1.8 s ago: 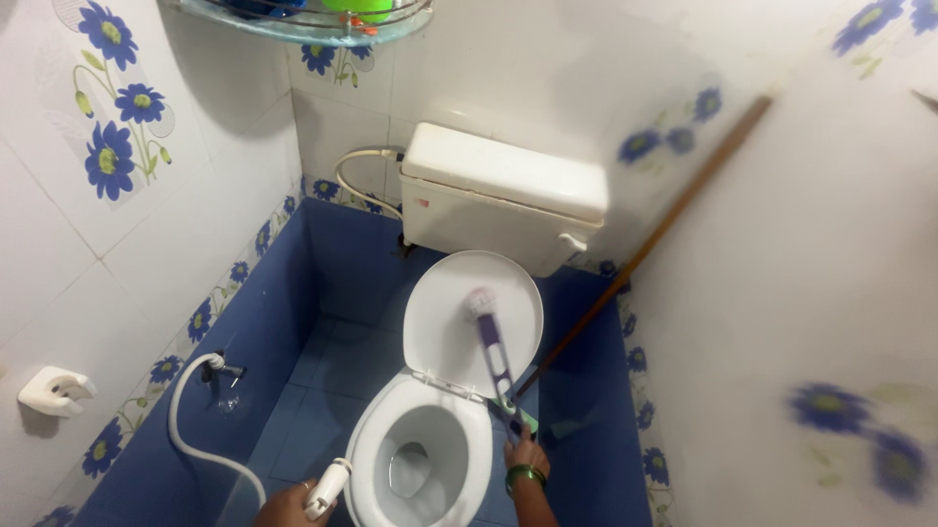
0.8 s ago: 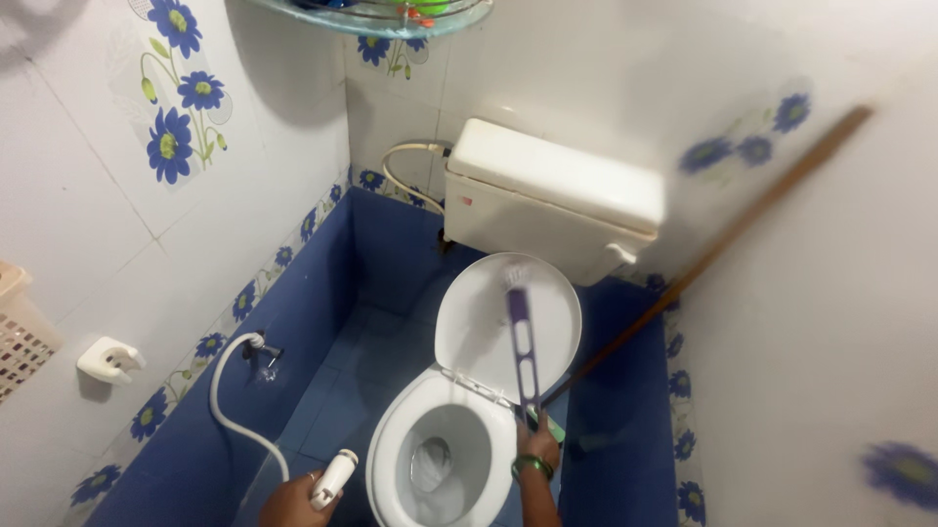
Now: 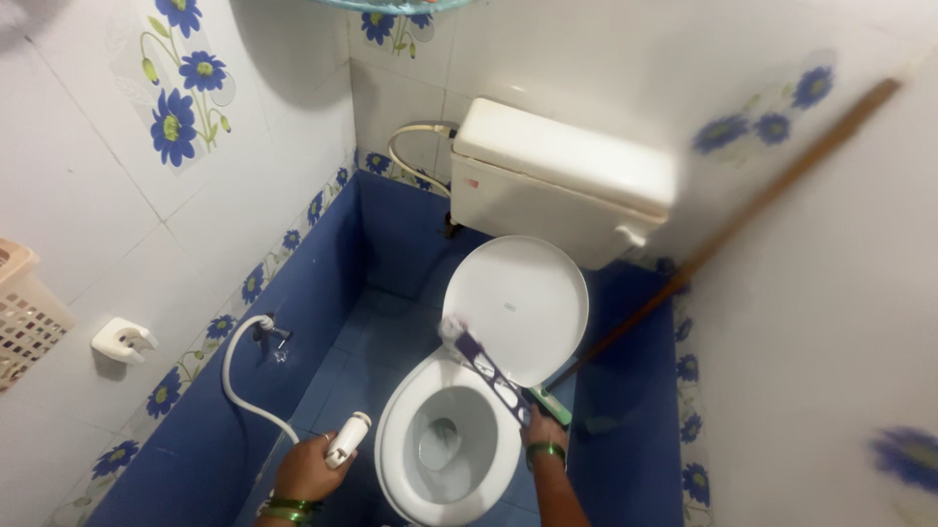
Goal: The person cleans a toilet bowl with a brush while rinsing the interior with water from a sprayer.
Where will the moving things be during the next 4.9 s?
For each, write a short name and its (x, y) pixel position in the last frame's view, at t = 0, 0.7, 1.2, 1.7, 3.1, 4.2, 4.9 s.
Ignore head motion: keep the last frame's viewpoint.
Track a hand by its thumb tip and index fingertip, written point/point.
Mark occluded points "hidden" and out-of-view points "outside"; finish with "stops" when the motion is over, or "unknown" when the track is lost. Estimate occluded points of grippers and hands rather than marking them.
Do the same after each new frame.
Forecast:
purple toilet brush with white bristles: (490, 370) (469, 382) (529, 307) (554, 398) (556, 412) (572, 342) (561, 325)
white hand sprayer with hose: (346, 441) (331, 444) (327, 442) (343, 443) (365, 440) stops
left hand: (354, 453)/(340, 439) (339, 457)/(324, 442) (335, 456)/(320, 441) (351, 454)/(340, 438) (372, 455)/(361, 436) (367, 453)/(357, 435) (365, 453)/(353, 434)
right hand: (524, 429)/(531, 408) (516, 414)/(517, 391) (536, 387)/(558, 379) (523, 450)/(550, 456) (525, 460)/(531, 469) (541, 400)/(561, 404) (532, 388)/(554, 392)

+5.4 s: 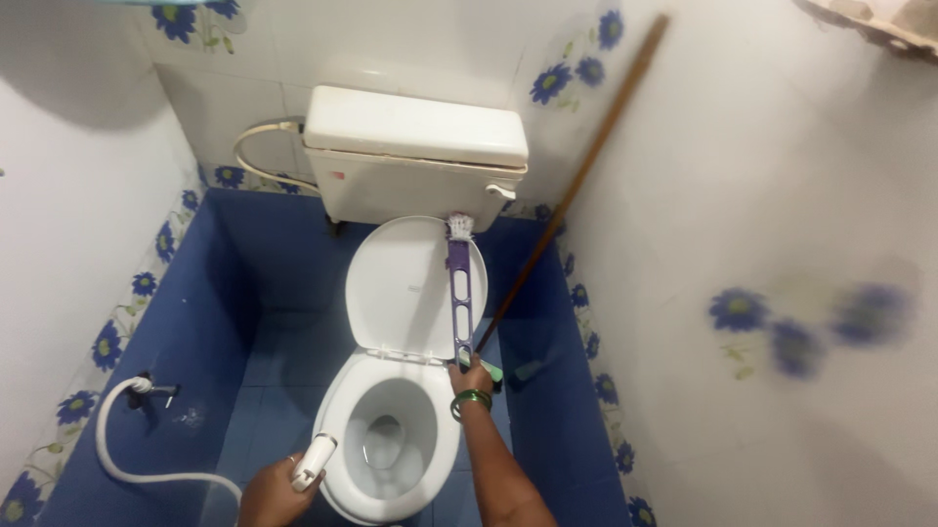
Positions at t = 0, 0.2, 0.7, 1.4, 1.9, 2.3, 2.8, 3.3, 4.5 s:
purple toilet brush with white bristles: (462, 291) (460, 291) (466, 399) (467, 398) (483, 383) (485, 399) (475, 399) (473, 407) (484, 423)
white hand sprayer with hose: (312, 463) (318, 462) (330, 467) (323, 461) (304, 457) (289, 441) (281, 405) (321, 387) (399, 458)
left hand: (321, 473)/(307, 455) (328, 472)/(316, 456) (337, 479)/(325, 461) (337, 474)/(317, 460) (311, 465)/(293, 462) (293, 454)/(281, 455) (282, 421)/(272, 419) (325, 400)/(313, 399) (384, 476)/(381, 468)
right hand: (451, 367)/(476, 355) (452, 369)/(478, 356) (447, 450)/(457, 456) (458, 430)/(462, 446) (469, 426)/(482, 441) (473, 445)/(484, 456) (469, 452)/(478, 459) (468, 456)/(479, 462) (477, 466)/(491, 476)

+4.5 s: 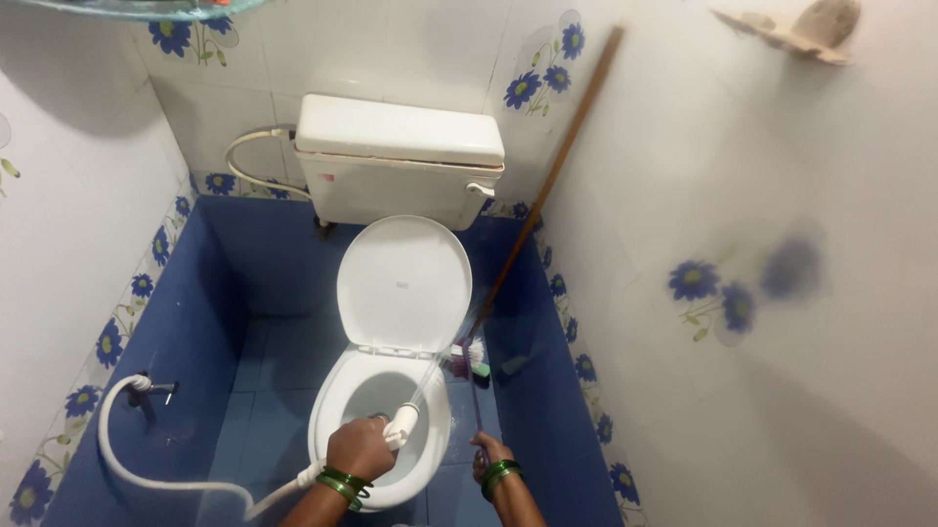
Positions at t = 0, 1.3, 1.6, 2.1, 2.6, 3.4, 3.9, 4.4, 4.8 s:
purple toilet brush with white bristles: (475, 397) (440, 404) (442, 406) (444, 414) (445, 413) (445, 412) (447, 412) (453, 416) (456, 423)
white hand sprayer with hose: (399, 426) (301, 465) (303, 468) (316, 465) (320, 467) (326, 462) (323, 456) (338, 454) (380, 467)
left hand: (386, 442)/(383, 436) (296, 476)/(290, 463) (298, 483)/(292, 470) (310, 480)/(306, 469) (315, 481)/(312, 472) (316, 475)/(313, 473) (321, 466)/(312, 467) (332, 468)/(326, 468) (371, 481)/(365, 476)
right hand: (470, 437)/(484, 445) (443, 442)/(456, 448) (447, 453)/(458, 456) (448, 459)/(459, 463) (449, 463)/(462, 465) (443, 461)/(456, 463) (446, 462)/(455, 463) (458, 468)/(466, 469) (462, 480)/(468, 484)

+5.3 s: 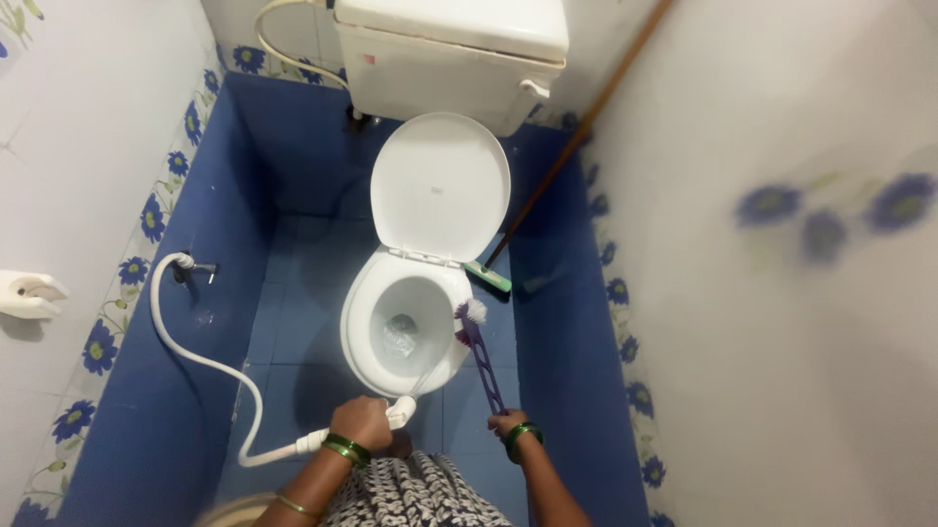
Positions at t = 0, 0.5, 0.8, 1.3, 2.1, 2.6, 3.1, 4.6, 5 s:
purple toilet brush with white bristles: (484, 365) (468, 394) (443, 383) (443, 356) (475, 318) (477, 322) (474, 325) (479, 203) (436, 263)
white hand sprayer with hose: (397, 413) (325, 438) (290, 425) (317, 399) (382, 358) (337, 340) (345, 373) (319, 352) (317, 351)
left hand: (383, 424)/(383, 420) (311, 449)/(313, 444) (280, 442)/(281, 437) (317, 411)/(304, 404) (377, 370)/(371, 352) (340, 357)/(322, 329) (342, 391)/(330, 367) (349, 371)/(339, 341) (339, 369)/(330, 340)
right hand: (483, 419)/(486, 421) (471, 454)/(486, 439) (457, 448)/(472, 430) (457, 419)/(471, 397) (474, 364)/(478, 359) (479, 366)/(484, 361) (476, 375)/(483, 373) (470, 268)/(486, 262) (476, 305)/(480, 285)

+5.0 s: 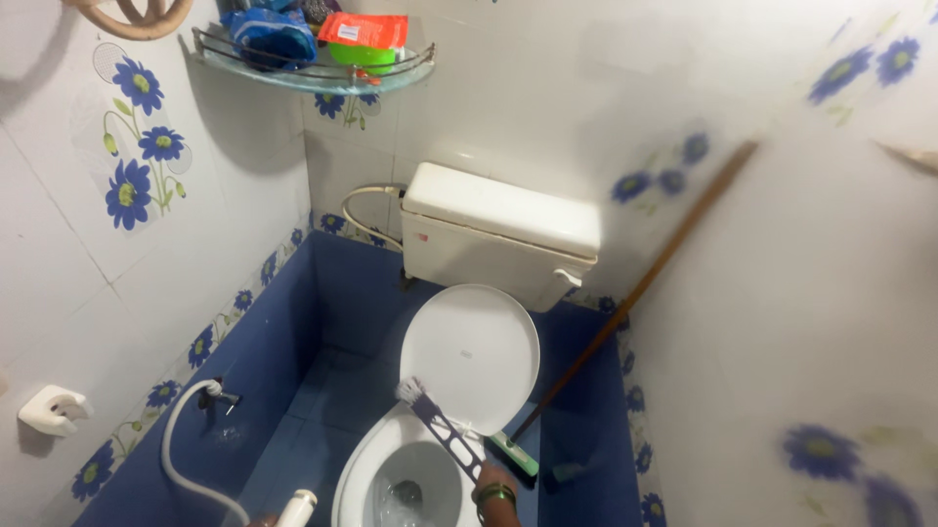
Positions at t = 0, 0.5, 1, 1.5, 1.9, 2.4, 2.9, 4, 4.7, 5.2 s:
purple toilet brush with white bristles: (443, 429) (524, 390) (460, 416) (460, 442) (478, 457) (492, 461) (486, 448) (471, 363) (513, 403) (440, 435)
white hand sprayer with hose: (296, 511) (309, 512) outside outside outside outside outside (290, 500) (297, 498) (314, 504)
left hand: outside/(314, 500) outside/(321, 500) outside/(308, 511) outside outside/(300, 525) outside/(302, 522) outside/(299, 521) (291, 520)/(282, 492) (304, 507)/(291, 487) (312, 519)/(303, 490)
right hand: (477, 485)/(486, 461) (512, 462)/(539, 446) (476, 484)/(497, 455) (470, 516)/(494, 491) (476, 525)/(502, 504) (474, 522)/(508, 511) (477, 522)/(506, 509) (458, 429)/(478, 427) (492, 472)/(519, 464) (474, 490)/(483, 474)

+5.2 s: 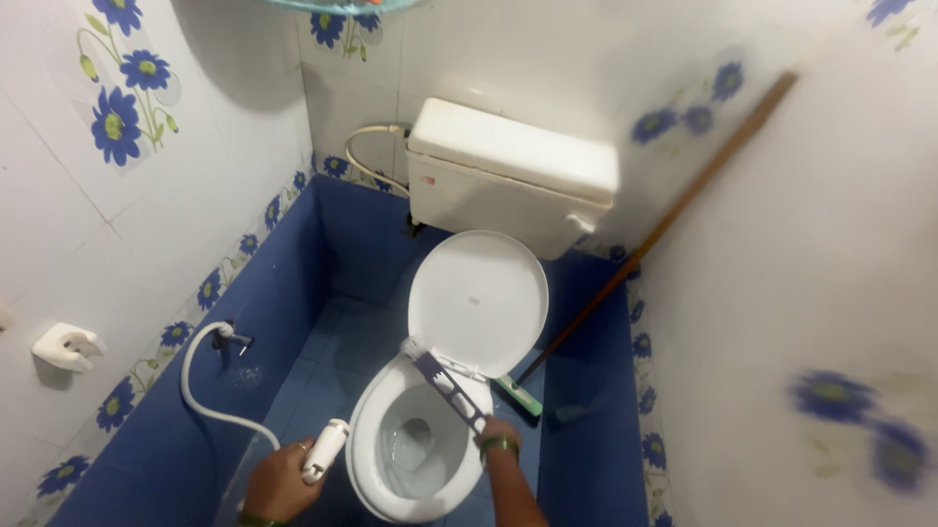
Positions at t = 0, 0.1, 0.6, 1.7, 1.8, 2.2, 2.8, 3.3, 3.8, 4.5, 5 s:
purple toilet brush with white bristles: (446, 385) (461, 381) (465, 393) (475, 397) (496, 414) (502, 415) (482, 433) (423, 426) (392, 464) outside outside
white hand sprayer with hose: (324, 451) (323, 454) (306, 483) (345, 480) (339, 479) (350, 475) (358, 476) (270, 511) outside outside outside
left hand: (323, 465)/(313, 438) (322, 468)/(312, 443) (305, 500)/(299, 471) (335, 492)/(336, 468) (332, 490)/(332, 462) (341, 486)/(339, 460) (346, 491)/(349, 464) (278, 524)/(269, 499) outside outside outside
right hand: (479, 437)/(488, 422) (501, 428)/(503, 418) (505, 454)/(513, 433) (511, 453)/(530, 440) (535, 474)/(554, 460) (527, 478)/(549, 468) (493, 504)/(514, 504) (431, 489)/(453, 488) outside/(431, 526) outside outside

